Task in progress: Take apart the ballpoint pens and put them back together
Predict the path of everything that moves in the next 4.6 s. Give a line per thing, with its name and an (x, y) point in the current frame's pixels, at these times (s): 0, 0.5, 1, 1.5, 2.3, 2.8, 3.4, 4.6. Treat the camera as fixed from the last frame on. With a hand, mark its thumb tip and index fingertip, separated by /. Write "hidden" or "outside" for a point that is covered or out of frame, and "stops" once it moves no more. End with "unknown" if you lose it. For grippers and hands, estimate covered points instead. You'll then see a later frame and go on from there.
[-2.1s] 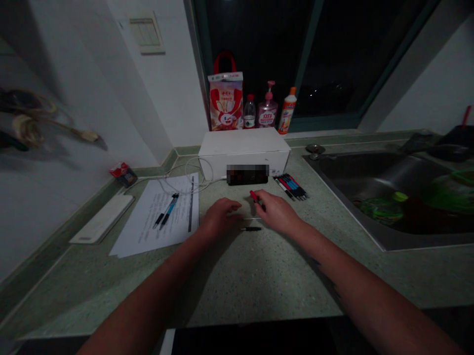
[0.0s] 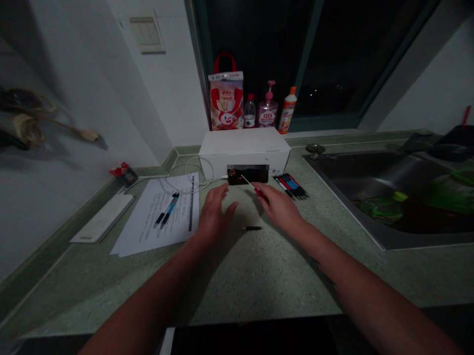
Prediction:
red ballpoint pen: (260, 194) (258, 196) (254, 200) (248, 206) (248, 209) (247, 212) (249, 207) (250, 205)
thin white pen refill: (249, 182) (250, 193) (242, 199) hidden hidden hidden hidden hidden
black pen grip tip: (252, 228) (237, 206) (229, 198) (237, 206) (236, 211) (235, 212) (238, 207) (236, 205)
left hand: (236, 205)/(233, 189) (238, 210)/(243, 207) (228, 200)/(233, 197) (236, 211)/(242, 207) (238, 213)/(243, 210) (238, 213)/(243, 212) (237, 207)/(238, 208) (237, 208)/(237, 206)
right hand: (259, 198)/(251, 186) (263, 200)/(250, 193) (264, 203)/(249, 198) (254, 209)/(244, 206) (247, 211)/(245, 211) (247, 211)/(247, 214) (247, 209)/(246, 209) (249, 206)/(247, 210)

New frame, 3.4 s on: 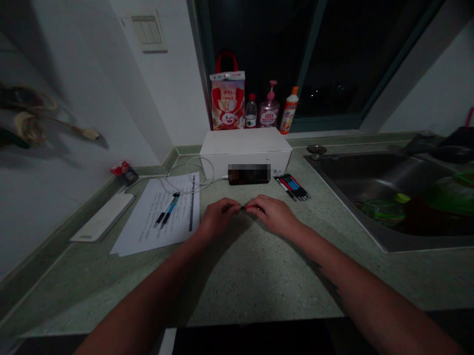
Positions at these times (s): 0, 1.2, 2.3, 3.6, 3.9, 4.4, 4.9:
red ballpoint pen: (250, 208) (251, 206) (254, 208) hidden hidden (304, 181) (307, 184)
black pen grip tip: (239, 208) (237, 206) (252, 221) hidden hidden hidden hidden
blue ballpoint pen: (171, 208) (171, 208) (171, 208) (171, 208) (171, 208) (178, 204) (184, 200)
left hand: (238, 207)/(239, 209) (238, 209)/(238, 207) (253, 231)/(249, 229) (244, 217)/(247, 212) (243, 216)/(245, 211) (188, 195)/(185, 191) (173, 204)/(170, 201)
right hand: (248, 210)/(247, 210) (250, 207)/(248, 210) (254, 196)/(256, 188) (305, 186)/(300, 181) (291, 184)/(295, 177) (282, 186)/(294, 177) (278, 181)/(282, 171)

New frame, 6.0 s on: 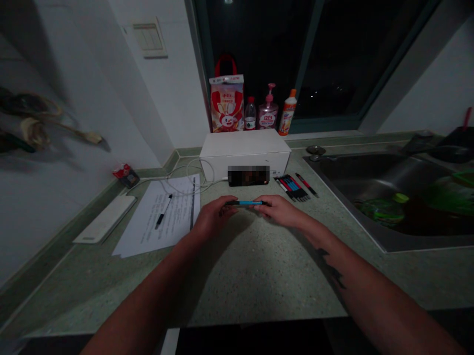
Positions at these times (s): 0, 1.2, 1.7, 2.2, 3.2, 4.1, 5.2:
blue ballpoint pen: (249, 203) (248, 211) (251, 212) (255, 212) (271, 189) (252, 205) (261, 182)
black pen tip with white refill: (234, 203) (238, 213) (239, 213) (240, 214) (238, 206) (248, 226) (248, 226)
left hand: (234, 210)/(237, 204) (240, 215)/(246, 212) (241, 216)/(247, 212) (242, 215)/(247, 212) (235, 210)/(238, 207) (240, 208)/(239, 202) (236, 209)/(237, 209)
right hand: (255, 209)/(253, 212) (250, 210)/(253, 220) (249, 215)/(247, 215) (249, 214)/(247, 218) (266, 191)/(261, 188) (253, 206)/(247, 203) (261, 189)/(257, 189)

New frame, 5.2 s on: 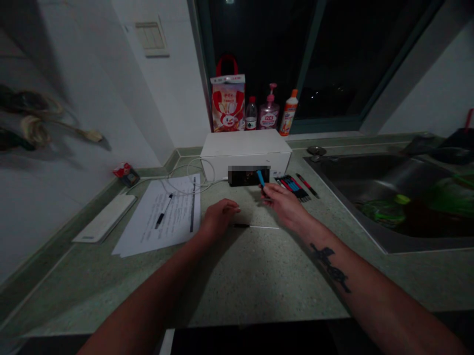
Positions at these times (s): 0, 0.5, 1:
blue ballpoint pen: (261, 181) (251, 206) (252, 206)
left hand: (236, 209)/(237, 209) (238, 215)/(240, 216) (245, 226)/(246, 223)
right hand: (261, 189)/(257, 189) (258, 208)/(254, 207) (256, 211)/(254, 206)

